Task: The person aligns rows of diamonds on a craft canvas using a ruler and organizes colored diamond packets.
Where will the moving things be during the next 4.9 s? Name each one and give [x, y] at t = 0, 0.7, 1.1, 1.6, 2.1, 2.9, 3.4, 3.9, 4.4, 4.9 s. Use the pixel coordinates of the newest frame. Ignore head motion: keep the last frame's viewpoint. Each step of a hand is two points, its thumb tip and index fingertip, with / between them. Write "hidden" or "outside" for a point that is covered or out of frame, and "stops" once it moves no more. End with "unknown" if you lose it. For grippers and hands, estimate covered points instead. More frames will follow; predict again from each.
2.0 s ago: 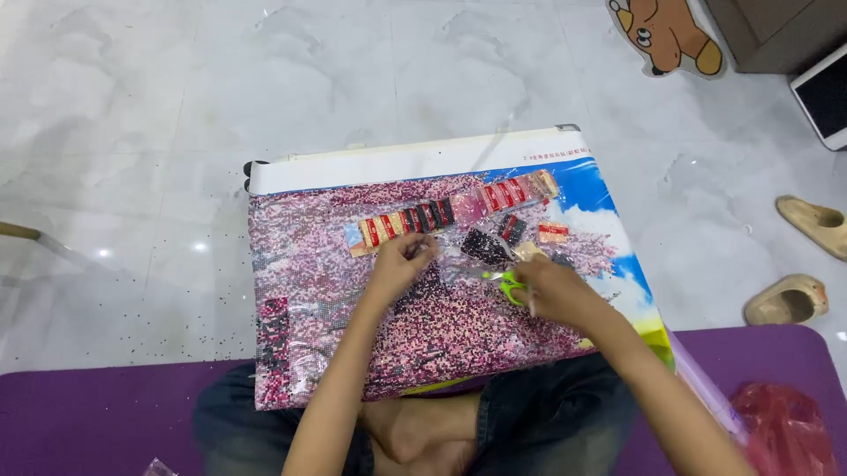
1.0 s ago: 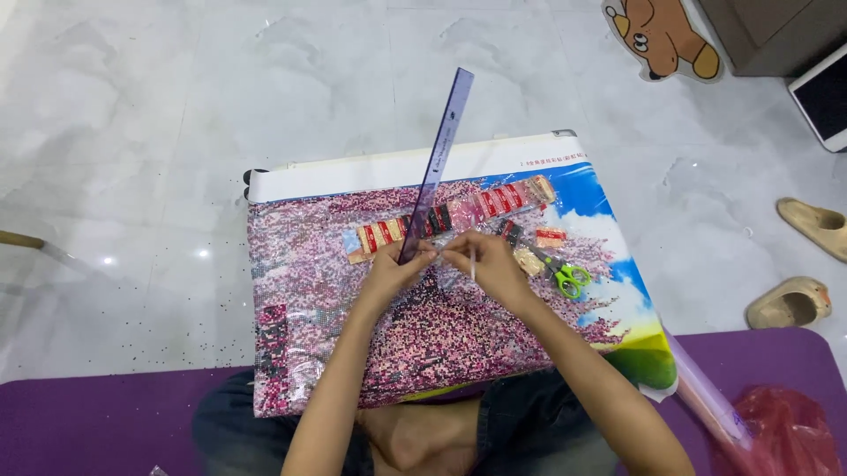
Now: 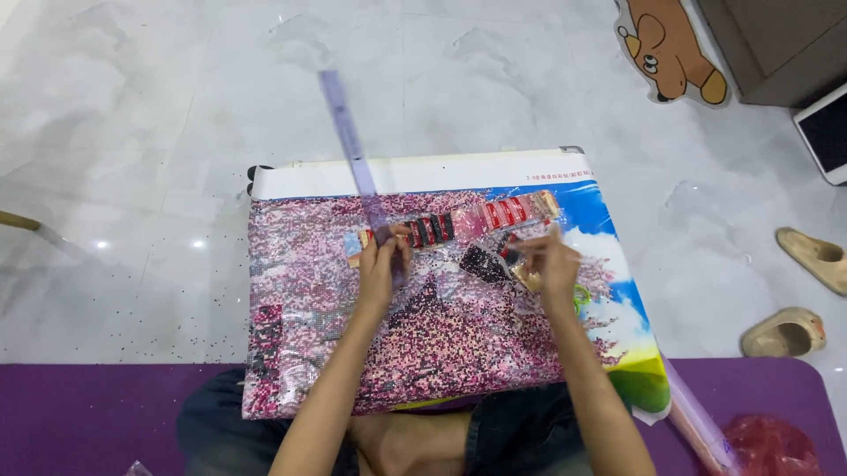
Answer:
translucent purple ruler: [361, 175] [367, 196] [365, 192] [367, 193] [370, 194] [423, 191] [428, 194] [425, 197] [427, 195] [379, 190]
white diamond applicator pen: [529, 254] [524, 265] [524, 244] [521, 244] [522, 248] [482, 287] [471, 294] [476, 288] [463, 298] [526, 249]
left hand: [395, 236]/[412, 231] [423, 248]/[424, 255] [422, 247]/[424, 255] [420, 247]/[424, 251] [423, 252]/[426, 252] [435, 269]/[430, 280] [434, 274]/[429, 283] [434, 273]/[429, 282] [433, 274]/[428, 283] [421, 247]/[426, 258]
right hand: [561, 225]/[522, 243] [500, 232]/[497, 245] [499, 237]/[493, 256] [498, 235]/[494, 254] [526, 229]/[504, 251] [453, 279]/[453, 303] [446, 284]/[454, 306] [448, 280]/[450, 305] [438, 290]/[451, 309] [517, 227]/[501, 253]

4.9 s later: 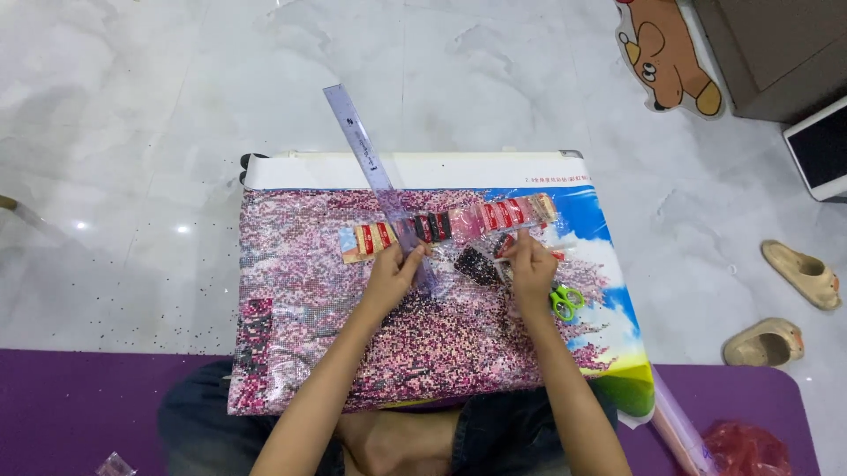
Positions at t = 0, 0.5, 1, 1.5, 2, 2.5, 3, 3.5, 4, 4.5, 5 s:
translucent purple ruler: [381, 186] [384, 185] [399, 185] [422, 192] [423, 192] [422, 192] [425, 191] [409, 187] [400, 185] stops
white diamond applicator pen: [529, 254] [525, 252] [497, 270] [479, 289] [474, 290] [472, 289] [456, 304] [528, 249] stops
left hand: [423, 248]/[426, 259] [422, 252]/[430, 258] [427, 259]/[430, 270] [431, 269]/[425, 281] [431, 271]/[424, 282] [430, 270]/[425, 280] [432, 270]/[425, 280] [431, 263]/[425, 274] [428, 259]/[425, 271] stops
right hand: [521, 232]/[503, 257] [500, 239]/[492, 258] [508, 245]/[484, 271] [454, 281]/[449, 309] [449, 281]/[447, 302] [444, 282]/[443, 304] [435, 291]/[444, 310] [523, 230]/[502, 251] [505, 233]/[498, 255] stops

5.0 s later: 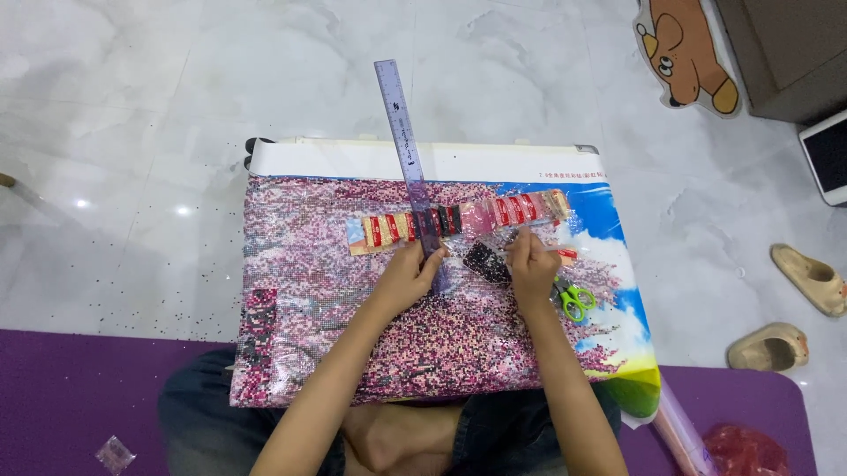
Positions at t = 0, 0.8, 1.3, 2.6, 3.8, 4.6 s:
translucent purple ruler: [414, 177] [413, 174] [414, 174] [360, 176] [436, 180] [436, 182]
white diamond applicator pen: [540, 247] [478, 290] [484, 285] [547, 246] [486, 282] [484, 284]
left hand: [439, 252]/[436, 264] [437, 251]/[436, 260] [436, 253]/[436, 260] [443, 246]/[436, 236] [446, 267]/[440, 269] [445, 267]/[441, 270]
right hand: [520, 229]/[505, 253] [450, 284]/[449, 307] [458, 279]/[451, 305] [526, 228]/[511, 252] [457, 272]/[453, 301] [455, 279]/[451, 300]

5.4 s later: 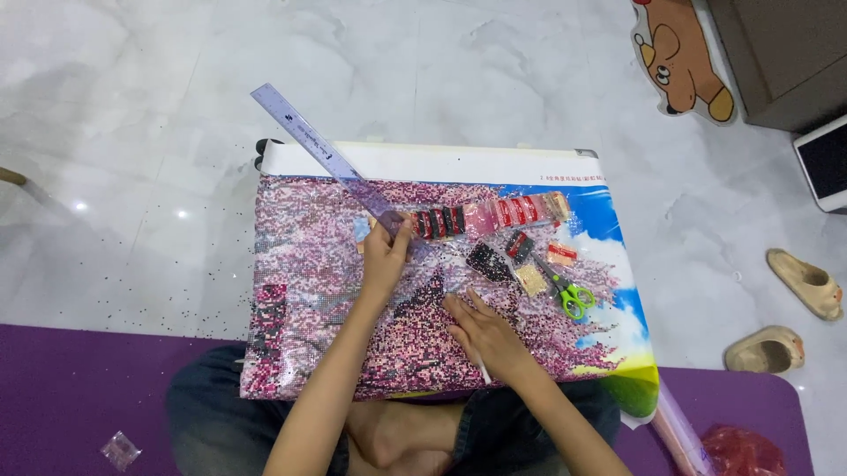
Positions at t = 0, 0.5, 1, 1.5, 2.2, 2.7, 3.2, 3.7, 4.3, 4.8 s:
translucent purple ruler: [343, 172] [346, 167] [360, 163] [365, 160] [397, 167] [408, 167] [409, 169] stops
white diamond applicator pen: [480, 365] [559, 283] [538, 251] [536, 251] [487, 280] [478, 283] [488, 276] [469, 290] [492, 276] [477, 278]
left hand: [409, 222]/[414, 223] [413, 227]/[418, 228] [423, 232]/[426, 234] [422, 235]/[427, 236] [435, 249]/[435, 246] [437, 253]/[437, 253] stops
right hand: [452, 327]/[446, 299] [509, 258]/[517, 240] [516, 221]/[513, 252] [518, 222]/[515, 255] [458, 266]/[462, 297] [451, 272]/[461, 301] [459, 267]/[459, 297] [447, 274]/[454, 298] [464, 266]/[460, 295] [448, 269]/[453, 298]

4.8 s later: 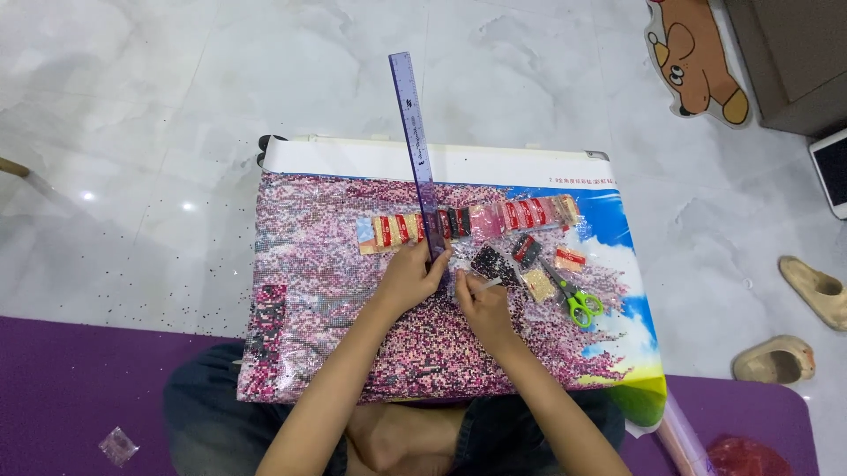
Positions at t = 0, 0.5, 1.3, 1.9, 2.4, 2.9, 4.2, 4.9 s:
white diamond applicator pen: [484, 283] [483, 284] [487, 280] [543, 245] [537, 249] [526, 272] [484, 291] [545, 252]
right hand: [455, 273]/[460, 303] [454, 273]/[460, 304] [455, 272]/[456, 299] [518, 227]/[507, 244] [511, 237]/[505, 262] [492, 251]/[485, 272] [458, 277]/[461, 305] [529, 227]/[515, 259]

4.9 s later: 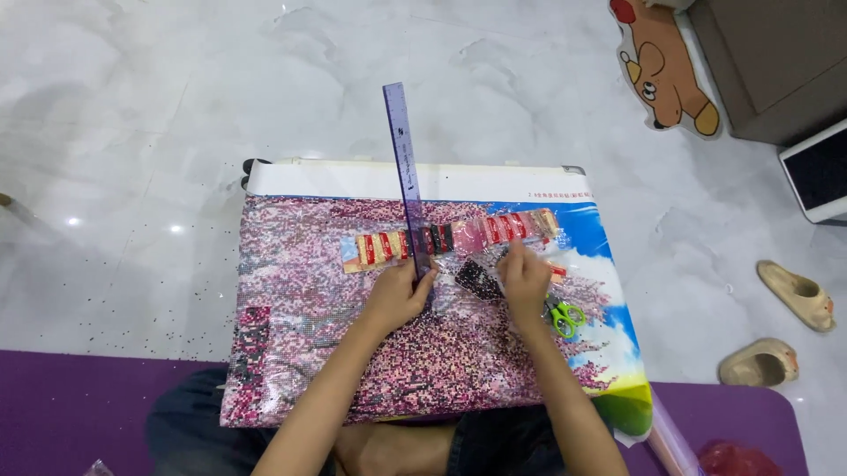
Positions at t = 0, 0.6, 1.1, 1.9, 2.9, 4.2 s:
translucent purple ruler: [410, 197] [412, 193] [412, 193] [414, 193] [418, 195] [440, 207]
white diamond applicator pen: [529, 266] [526, 261] [525, 260] [528, 260] [529, 262] [482, 292]
left hand: [433, 276]/[428, 278] [433, 275]/[426, 280] [432, 277]/[425, 280] [433, 275]/[426, 280] [432, 275]/[427, 279] [443, 296]/[435, 300]
right hand: [512, 242]/[500, 274] [504, 247]/[497, 278] [505, 247]/[495, 276] [515, 249]/[506, 283] [513, 242]/[503, 269] [456, 283]/[452, 317]

